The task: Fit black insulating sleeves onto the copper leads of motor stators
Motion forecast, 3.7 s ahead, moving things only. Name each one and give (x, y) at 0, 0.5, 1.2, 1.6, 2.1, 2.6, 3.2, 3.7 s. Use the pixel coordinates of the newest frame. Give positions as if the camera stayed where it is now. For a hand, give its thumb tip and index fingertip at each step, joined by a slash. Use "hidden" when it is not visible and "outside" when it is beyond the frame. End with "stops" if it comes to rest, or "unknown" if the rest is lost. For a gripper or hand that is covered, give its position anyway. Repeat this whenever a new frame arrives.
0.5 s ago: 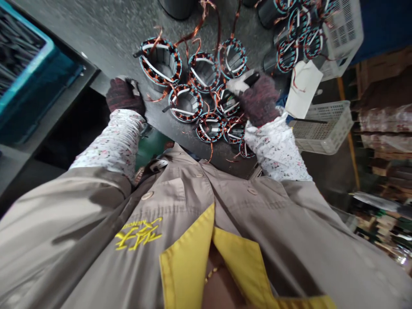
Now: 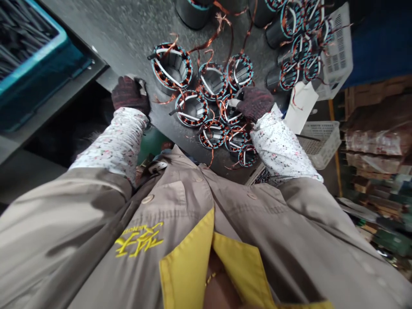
black marker pen: (239, 97) (240, 115) (270, 115) (261, 120) (261, 118) (256, 85) (249, 80) (253, 81)
right hand: (232, 102)/(237, 99) (234, 116)/(235, 106) (260, 106)/(258, 104) (255, 117)/(258, 111) (256, 117)/(258, 114) (248, 83)/(253, 76) (243, 81)/(245, 72) (236, 74)/(234, 71)

